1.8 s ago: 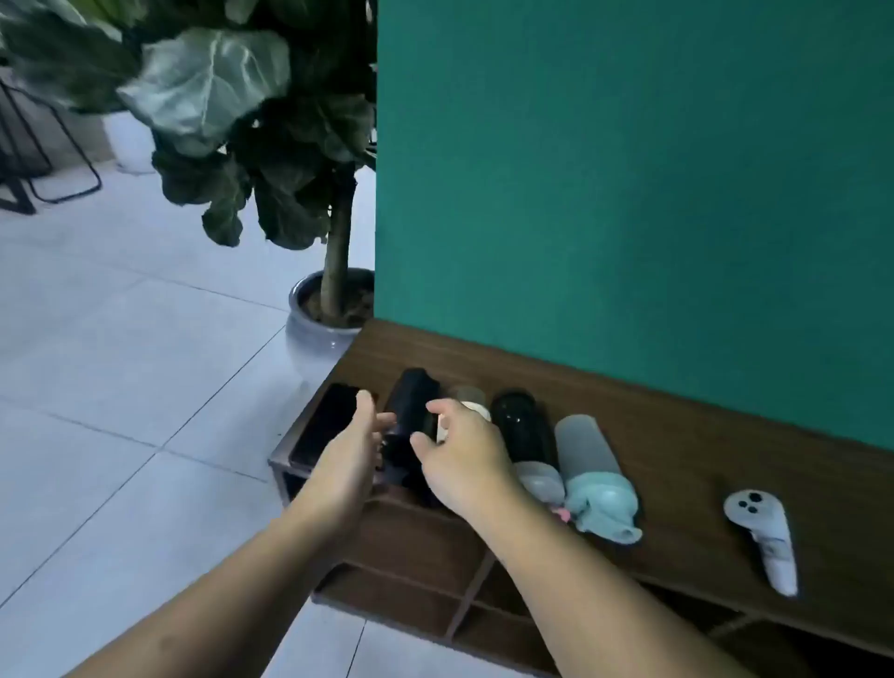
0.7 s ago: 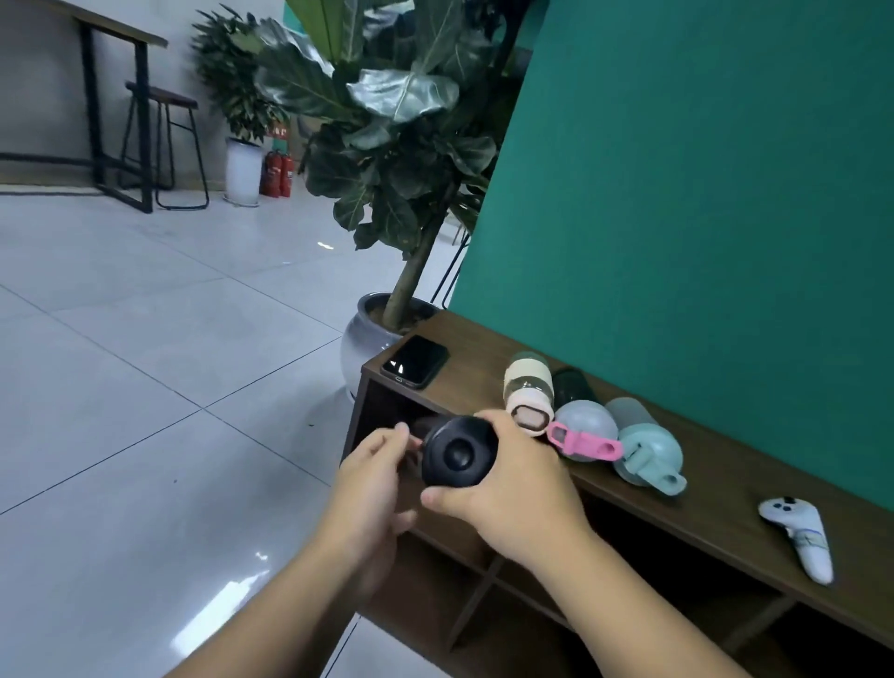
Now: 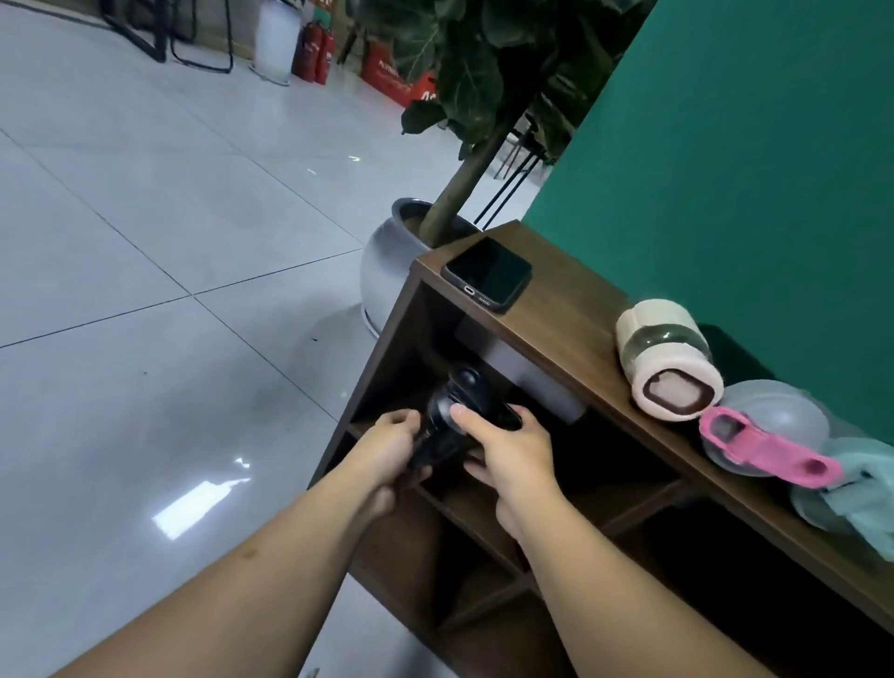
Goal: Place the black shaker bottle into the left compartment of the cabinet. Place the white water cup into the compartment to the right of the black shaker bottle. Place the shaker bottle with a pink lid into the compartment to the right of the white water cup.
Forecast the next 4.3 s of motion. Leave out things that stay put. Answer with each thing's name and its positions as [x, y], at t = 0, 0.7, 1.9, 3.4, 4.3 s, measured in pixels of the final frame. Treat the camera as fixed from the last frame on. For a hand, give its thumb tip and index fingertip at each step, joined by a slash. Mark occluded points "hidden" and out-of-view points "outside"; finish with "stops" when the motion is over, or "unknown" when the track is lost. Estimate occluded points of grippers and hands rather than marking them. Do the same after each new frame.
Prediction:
black shaker bottle: [458, 417] [448, 385] [447, 392] stops
glass water cup with white sleeve and lid: [666, 358] [666, 358] [699, 307] [523, 435] [530, 442]
dark shaker bottle with pink lid: [757, 417] [757, 417] [757, 417] [757, 417] [703, 365]
left hand: [417, 413]/[428, 418] [396, 371]/[421, 385] [511, 369]/[538, 415] [479, 423]/[502, 443] [523, 433]/[531, 456]
right hand: [450, 418]/[478, 406] [456, 356]/[472, 375] [706, 327]/[766, 287] [511, 439]/[541, 432] [670, 405]/[719, 325]

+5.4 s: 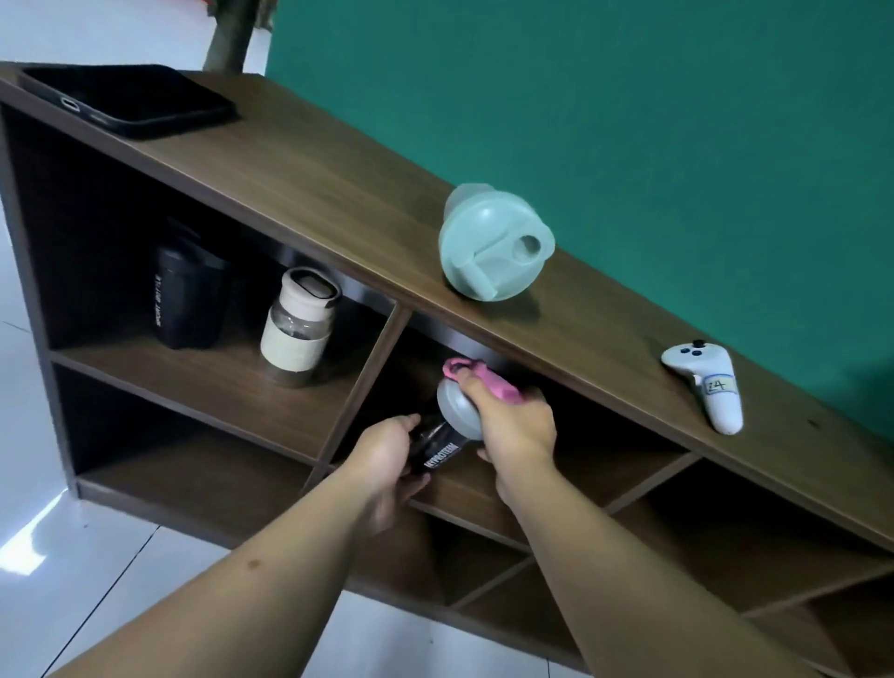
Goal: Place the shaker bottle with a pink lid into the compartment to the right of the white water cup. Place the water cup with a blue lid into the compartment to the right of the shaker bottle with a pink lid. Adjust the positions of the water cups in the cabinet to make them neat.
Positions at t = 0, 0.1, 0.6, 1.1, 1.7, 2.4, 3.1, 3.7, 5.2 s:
dark shaker bottle with pink lid: [458, 417] [450, 404] [445, 391] [454, 396] stops
translucent shaker cup with light blue lid: [490, 240] [490, 240] [490, 240] [515, 228] [507, 230] [584, 548] [530, 459] [509, 429] [513, 439]
left hand: [417, 417]/[426, 417] [411, 407]/[422, 405] [410, 399]/[424, 400] [475, 274]/[518, 293] [389, 220]/[431, 258] [542, 507]/[548, 526] [493, 446]/[531, 464] [479, 420]/[505, 437] [425, 405]/[412, 390]
right hand: [458, 365]/[493, 390] [452, 351]/[481, 382] [459, 349]/[486, 376] [484, 280]/[571, 200] [469, 286]/[525, 218] [557, 633]/[683, 463] [496, 456]/[560, 444] [491, 437]/[554, 434] [429, 454]/[465, 415]

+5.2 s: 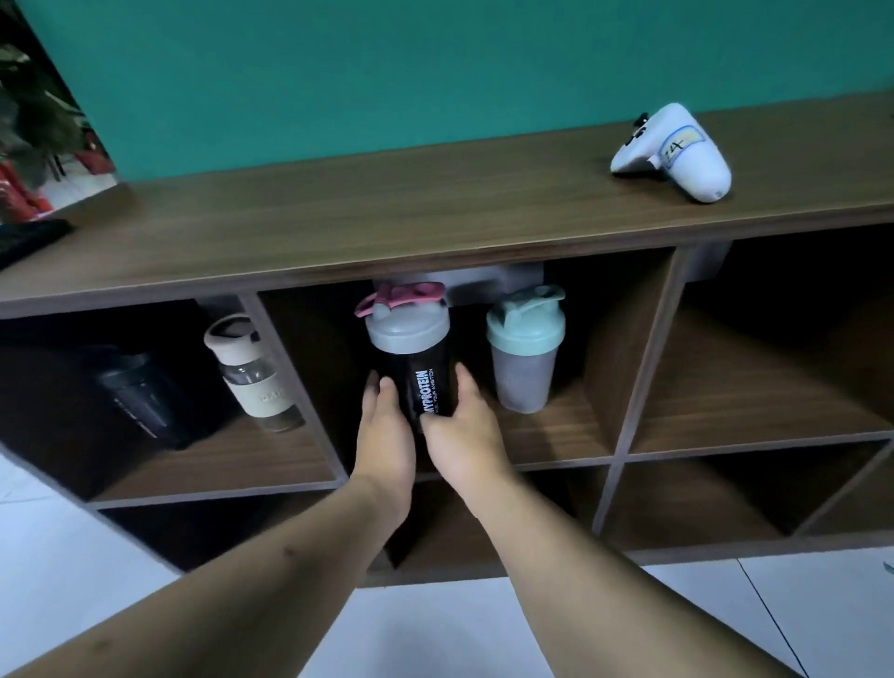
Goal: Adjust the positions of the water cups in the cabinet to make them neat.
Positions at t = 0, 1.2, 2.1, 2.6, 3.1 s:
left hand: [388, 377]/[388, 369] [179, 418]/[231, 409] [197, 389]/[258, 375] [105, 420]/[141, 419] [102, 420]/[135, 409]
right hand: [420, 422]/[453, 363] [248, 514]/[264, 451] [228, 448]/[264, 374] [186, 462]/[184, 431] [139, 461]/[177, 401]

